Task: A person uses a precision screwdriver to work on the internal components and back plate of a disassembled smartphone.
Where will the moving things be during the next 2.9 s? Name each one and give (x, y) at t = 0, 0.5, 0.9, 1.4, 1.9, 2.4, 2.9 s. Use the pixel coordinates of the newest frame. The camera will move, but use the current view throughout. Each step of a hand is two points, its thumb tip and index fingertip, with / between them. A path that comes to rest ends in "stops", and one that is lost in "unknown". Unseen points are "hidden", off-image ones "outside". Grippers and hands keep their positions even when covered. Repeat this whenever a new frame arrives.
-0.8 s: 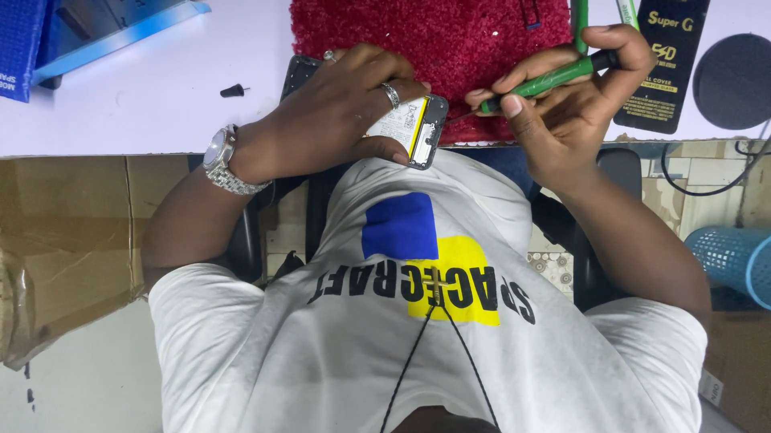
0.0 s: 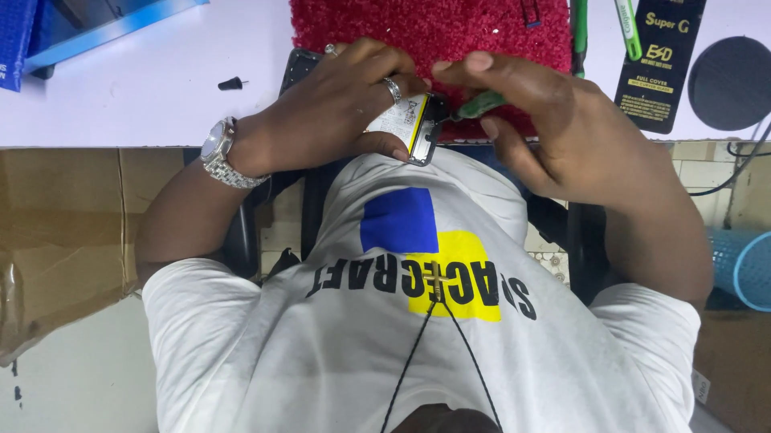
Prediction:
green precision screwdriver: (484, 102) (470, 81) (468, 75) (465, 84) (472, 62) (475, 59) outside
right hand: (485, 124)/(467, 62) (434, 115)/(449, 36) (441, 111)/(463, 26) (440, 116)/(457, 33) (441, 100)/(468, 5) (436, 100)/outside (481, 16)/outside

